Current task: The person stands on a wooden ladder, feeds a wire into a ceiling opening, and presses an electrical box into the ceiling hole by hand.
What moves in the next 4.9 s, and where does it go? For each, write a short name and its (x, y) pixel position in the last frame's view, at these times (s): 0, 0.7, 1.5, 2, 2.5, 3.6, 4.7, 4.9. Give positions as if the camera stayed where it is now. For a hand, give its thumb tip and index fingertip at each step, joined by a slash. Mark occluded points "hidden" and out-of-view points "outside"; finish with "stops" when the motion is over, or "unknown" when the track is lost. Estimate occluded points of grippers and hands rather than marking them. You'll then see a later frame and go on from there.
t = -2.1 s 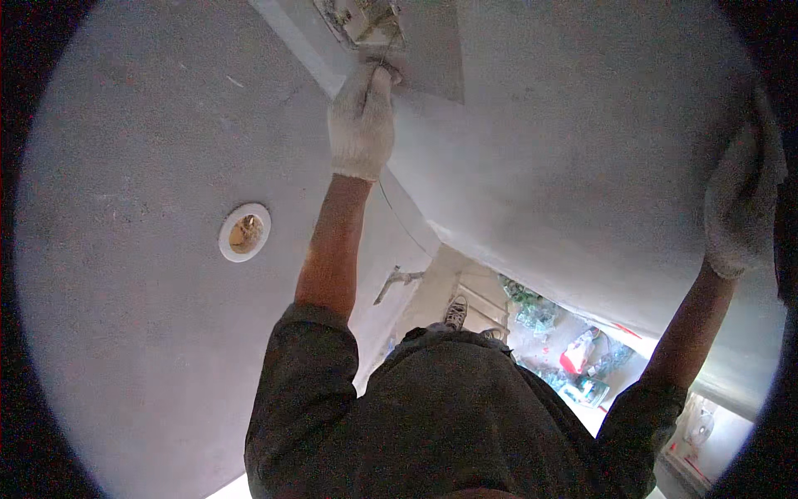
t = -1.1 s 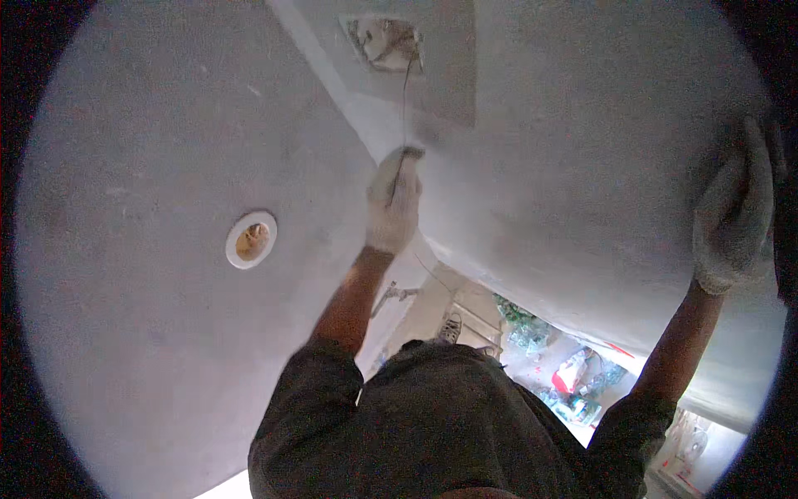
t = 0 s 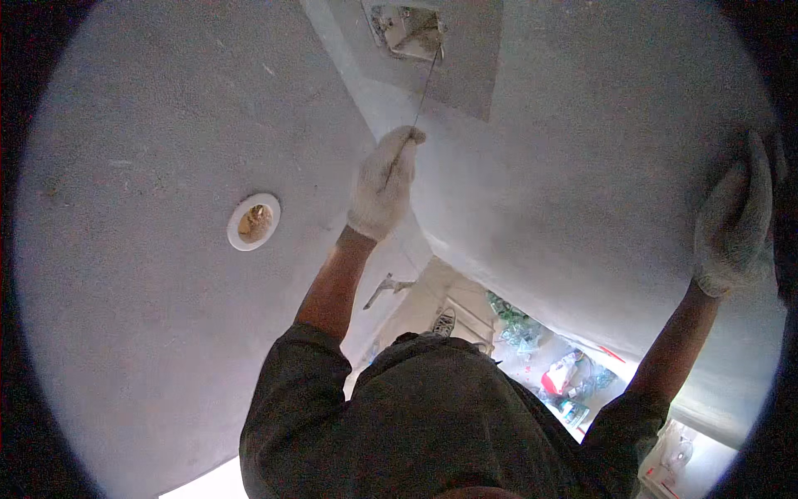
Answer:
thin steel wire: (423, 97) (420, 231) (415, 108) (424, 241) (405, 241) (407, 148) (398, 226) (396, 218)
left hand: (408, 147)/(417, 135) (420, 113)/(424, 112) (415, 145)/(423, 148) (415, 106)/(427, 106) (424, 100)/(428, 87) (410, 133)/(419, 125) (406, 124)/(425, 135) (415, 101)/(434, 113)

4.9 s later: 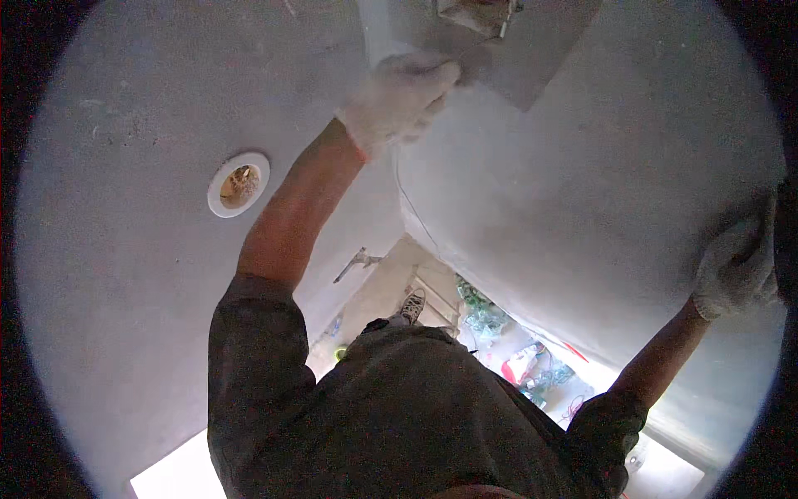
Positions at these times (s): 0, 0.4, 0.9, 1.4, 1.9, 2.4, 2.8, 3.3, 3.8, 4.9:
thin steel wire: (404, 195) (445, 208) (444, 186) (444, 197) (424, 212) (426, 203) (366, 223) (452, 74) (416, 232) (417, 236)
left hand: (446, 71)/(463, 88) (454, 101)/(474, 116) (468, 80)/(485, 103) (468, 80)/(484, 105) (470, 96)/(484, 118) (441, 77)/(434, 63) (440, 71)/(441, 57) (456, 80)/(450, 66) (468, 83)/(465, 76) (446, 100)/(451, 93)

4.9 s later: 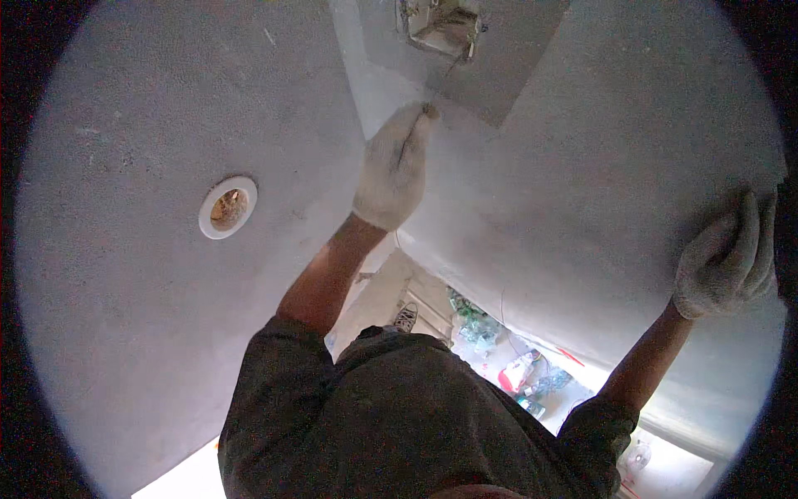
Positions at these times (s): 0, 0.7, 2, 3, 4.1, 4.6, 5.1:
thin steel wire: (399, 249) (406, 239) (423, 282) (447, 296) (370, 135) (367, 275) (360, 271)
left hand: (423, 121)/(429, 114) (435, 94)/(447, 107) (416, 108)/(421, 90) (430, 107)/(428, 97) (450, 27)/(455, 32) (432, 24)/(439, 26) (441, 17)/(452, 22)
right hand: (740, 213)/(752, 194) (740, 211)/(750, 191) (742, 208)/(755, 191) (746, 211)/(763, 194) (399, 203)/(391, 181) (377, 156)/(372, 137) (397, 131)/(388, 112)

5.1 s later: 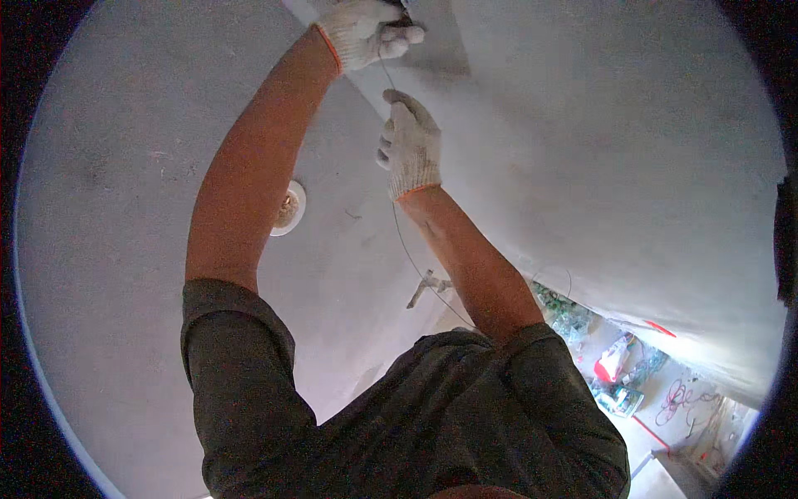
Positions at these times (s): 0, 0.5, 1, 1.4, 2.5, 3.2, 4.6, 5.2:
thin steel wire: (403, 243) (399, 237) (379, 238) (390, 251) (600, 265) stops
left hand: (398, 11)/(408, 11) (392, 13)/(406, 15) (404, 3)/(413, 7) (397, 3)/(409, 2) (359, 70)/(376, 68) (440, 408)/(432, 404) (398, 451)/(389, 447) (451, 418)/(435, 409)
right hand: (395, 108)/(386, 98) (380, 115)/(371, 105) (368, 94)/(361, 84) (364, 92)/(358, 82) (485, 121)/(473, 91) (524, 131)/(505, 97) (515, 150)/(494, 131) (531, 253)/(522, 221)

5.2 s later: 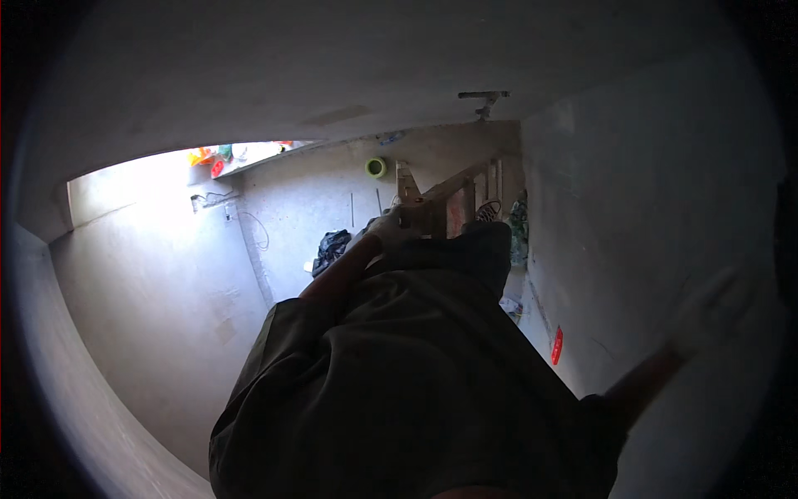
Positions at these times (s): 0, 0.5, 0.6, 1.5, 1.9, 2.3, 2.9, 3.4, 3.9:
wooden stepladder: (439, 202) (439, 202) (439, 202) (458, 193) (459, 184) (432, 170) (436, 147) (407, 152) (416, 150)
left hand: (418, 234)/(407, 207) (321, 260)/(322, 262) (316, 282)/(314, 284) (320, 172)/(316, 163) (331, 109)/(328, 97) (302, 236)/(304, 230) (324, 130)/(326, 118) (293, 179)/(296, 170) (296, 152)/(301, 146)
right hand: (705, 253)/(730, 240) (449, 216)/(439, 221) (443, 207)/(425, 213) (471, 190)/(452, 195) (479, 192)/(460, 195) (450, 171)/(435, 171) (446, 139)/(437, 143) (402, 145)/(401, 147) (416, 143)/(423, 143)

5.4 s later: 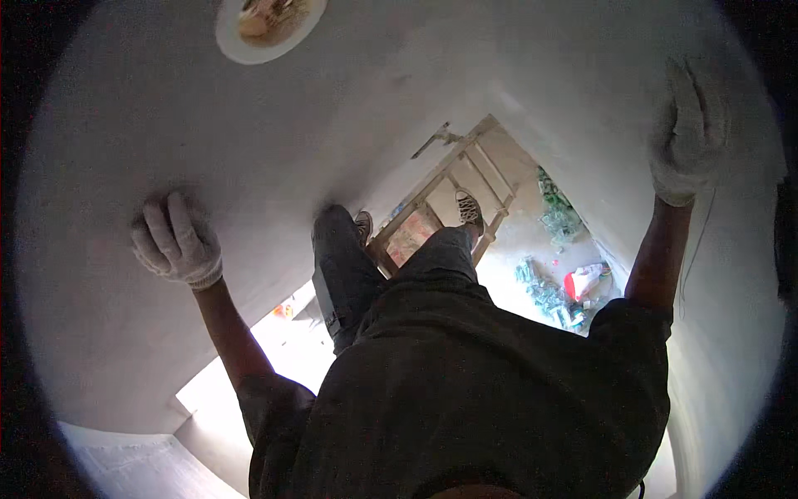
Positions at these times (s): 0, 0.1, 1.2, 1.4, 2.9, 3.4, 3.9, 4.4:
thin steel wire: (701, 235) (701, 235) (701, 235) (701, 235) (555, 158) outside (607, 8) (609, 5)
left hand: (194, 201)/(177, 187) (194, 200)/(177, 187) (407, 136)/(420, 92) outside unknown
right hand: (676, 96)/(674, 66) (678, 101)/(679, 72) (656, 80)/(665, 46) (581, 144)/(587, 76) outside outside outside outside

